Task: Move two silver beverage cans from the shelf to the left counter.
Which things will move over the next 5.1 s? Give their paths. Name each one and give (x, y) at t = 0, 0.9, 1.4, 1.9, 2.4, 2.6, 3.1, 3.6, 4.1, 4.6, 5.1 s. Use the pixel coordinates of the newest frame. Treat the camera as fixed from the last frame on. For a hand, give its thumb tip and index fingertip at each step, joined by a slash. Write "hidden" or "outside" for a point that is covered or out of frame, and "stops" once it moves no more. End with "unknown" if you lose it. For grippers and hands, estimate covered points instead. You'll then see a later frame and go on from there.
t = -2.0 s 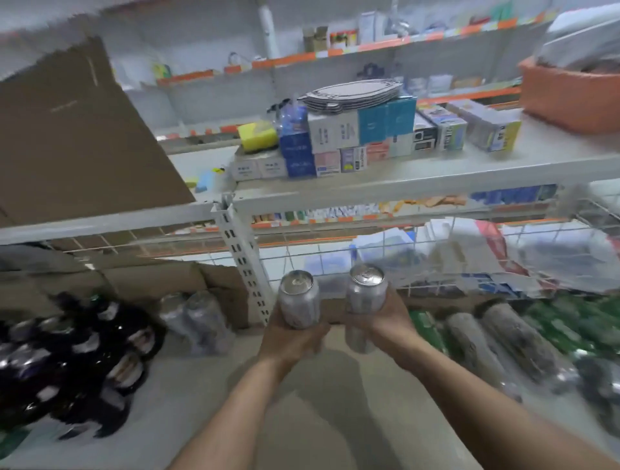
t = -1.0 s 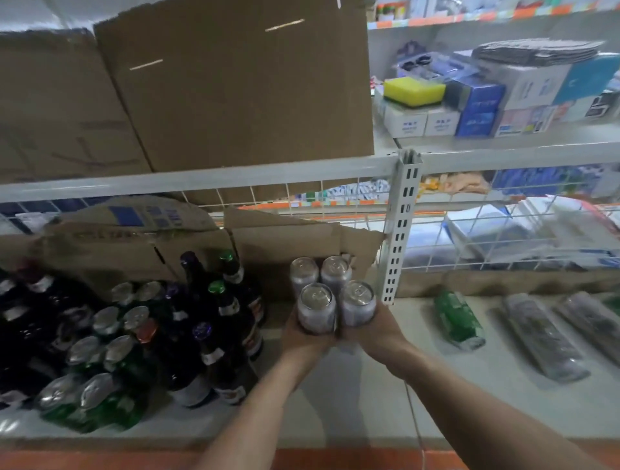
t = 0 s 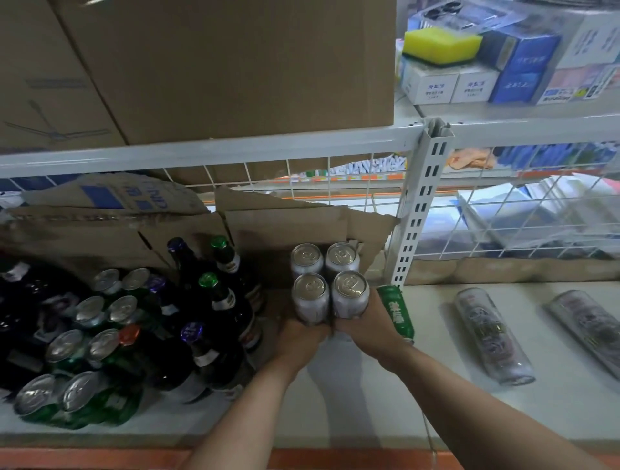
tall silver can: (494, 335) (494, 335) (494, 335) (494, 335) (494, 335) (494, 335) (494, 335) (494, 335) (494, 335) (441, 338) (518, 312)
tall silver can: (591, 325) (591, 325) (591, 325) (591, 325) (535, 318) (527, 317) (547, 303) (577, 306) (614, 309) stops
left hand: (330, 331)/(325, 330) (331, 334)/(325, 322) (322, 322)/(304, 316) (501, 311)/(479, 272) outside/(616, 292) (618, 327)/(582, 294) (569, 294)/(544, 269) (524, 307)/(510, 290) (518, 290)/(512, 266) (400, 354)/(386, 334) (450, 313)/(436, 290)
right hand: (335, 320)/(336, 303) (331, 329)/(350, 298) (372, 331)/(385, 301) (531, 320)/(554, 285) outside outside outside/(616, 279) (608, 320)/outside (584, 288)/(606, 241) (433, 369)/(449, 331) (508, 312)/(524, 302)

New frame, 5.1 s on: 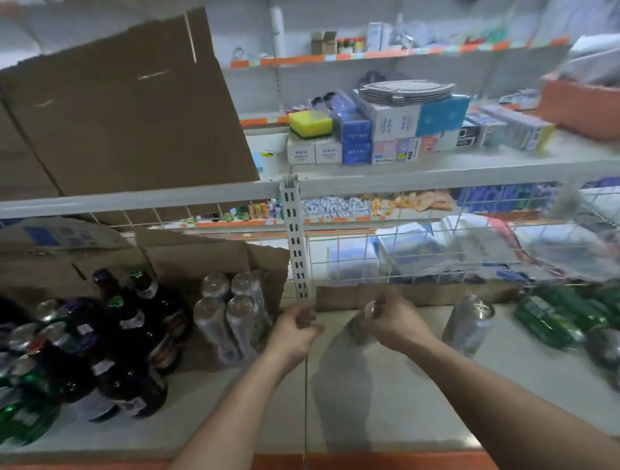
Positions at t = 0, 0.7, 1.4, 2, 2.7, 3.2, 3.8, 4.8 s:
tall silver can: (366, 323) (355, 316) (354, 314) (321, 305) (180, 366) (205, 354) stops
tall silver can: (467, 327) (467, 327) (464, 324) (403, 298) (249, 351) (245, 345) (246, 347) (245, 352)
green can: (290, 332) (290, 332) (290, 332) (290, 332) (290, 332) (290, 332) (290, 332) (314, 335)
left hand: (320, 327)/(315, 309) (348, 328)/(339, 307) (383, 317)/(358, 302) (352, 308)/(325, 291) (202, 374)/(189, 353) (218, 377)/(207, 346) (217, 381)/(214, 348) (252, 402)/(239, 400)
right hand: (360, 323)/(373, 315) (362, 311)/(379, 279) (437, 325)/(465, 313) (387, 300)/(394, 295) (215, 368)/(239, 349) (219, 365)/(230, 338) (220, 383)/(242, 345) (307, 350)/(319, 337)

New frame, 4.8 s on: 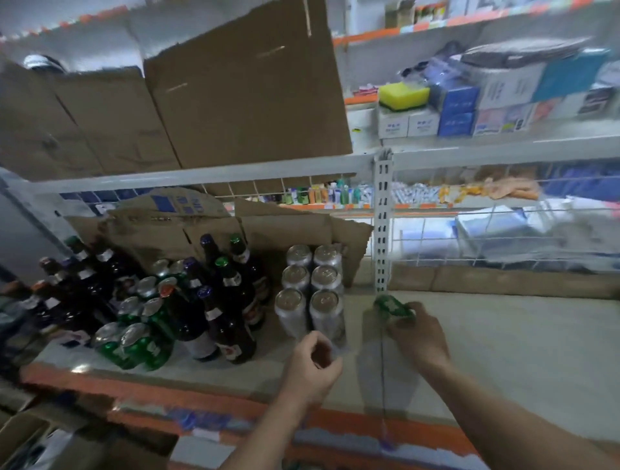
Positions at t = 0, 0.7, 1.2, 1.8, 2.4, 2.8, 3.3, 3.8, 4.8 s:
green can: (394, 310) (515, 383) stops
left hand: (340, 361)/(329, 357) (478, 350)/(466, 333) outside outside outside outside outside outside outside
right hand: (389, 322)/(399, 312) (502, 373)/(525, 353) outside outside outside outside outside outside outside

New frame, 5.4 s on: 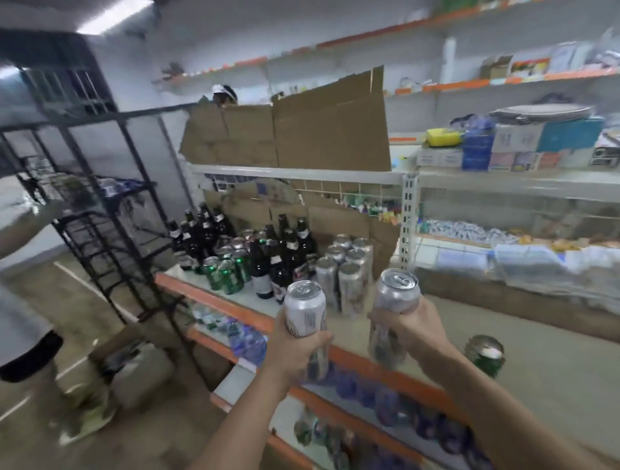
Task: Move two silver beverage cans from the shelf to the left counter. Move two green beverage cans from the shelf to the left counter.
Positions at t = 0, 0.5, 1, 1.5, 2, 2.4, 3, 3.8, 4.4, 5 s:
tall silver can: (308, 326) (310, 289) (308, 301) (315, 298) (323, 299) (320, 297) (319, 296) (312, 289) stops
tall silver can: (393, 315) (355, 290) (345, 303) (343, 297) (348, 302) (347, 303) (348, 304) (339, 300) stops
left hand: (330, 333)/(311, 302) (326, 309)/(315, 287) (316, 324)/(310, 301) (326, 318)/(321, 300) (329, 316)/(322, 300) (327, 314)/(320, 297) (325, 311)/(320, 298) (320, 254)/(326, 241) (447, 329)/(447, 288) (463, 362)/(470, 328)
right hand: (369, 317)/(375, 310) (338, 295)/(345, 282) (320, 308)/(339, 299) (322, 302)/(334, 297) (329, 305)/(337, 305) (327, 303)/(337, 305) (328, 306)/(341, 307) (346, 260)/(372, 251) (464, 342)/(514, 323) (459, 339)/(483, 336)

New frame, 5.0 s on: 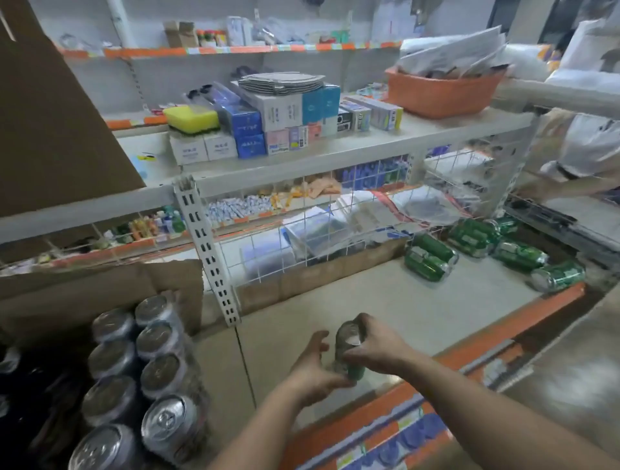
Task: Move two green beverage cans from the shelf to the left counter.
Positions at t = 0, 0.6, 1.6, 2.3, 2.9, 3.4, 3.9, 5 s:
green can: (350, 351) (393, 264) (390, 251) (278, 263) (265, 303) (263, 300) (261, 302) (264, 297)
green can: (426, 265) (426, 265) (452, 268) (340, 236) (300, 279) (288, 282) (289, 285) (295, 272)
left hand: (358, 376)/(335, 330) (412, 283)/(402, 269) (421, 260)/(401, 246) (315, 271)/(282, 255) (289, 309)/(263, 305) (279, 312)/(270, 296) (280, 310)/(263, 296) (275, 297)/(262, 288)
right hand: (342, 355)/(351, 332) (430, 247)/(439, 238) (437, 285)/(445, 263) (322, 262)/(328, 239) (297, 305)/(291, 287) (286, 310)/(285, 296) (284, 314)/(292, 302) (292, 305)/(291, 286)

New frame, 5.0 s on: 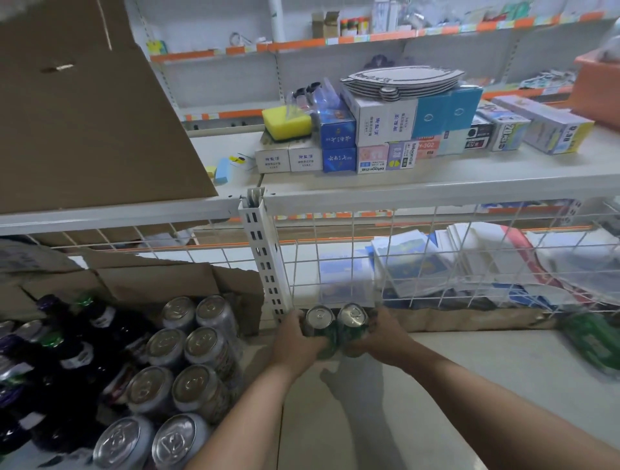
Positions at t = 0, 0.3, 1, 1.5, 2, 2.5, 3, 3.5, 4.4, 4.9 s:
green can: outside outside outside outside outside outside (615, 297) (388, 337) (323, 356) (322, 356)
green can: outside outside outside outside outside outside outside (444, 326) (362, 354) (358, 356)
left hand: (329, 339)/(318, 322) (373, 305)/(368, 289) outside outside outside outside outside (417, 347)/(388, 324) (340, 383)/(324, 344) (340, 391)/(334, 357)
right hand: (349, 351)/(355, 325) (416, 331)/(427, 311) outside outside outside outside outside (423, 350)/(426, 311) (345, 380)/(355, 367) (353, 390)/(356, 370)

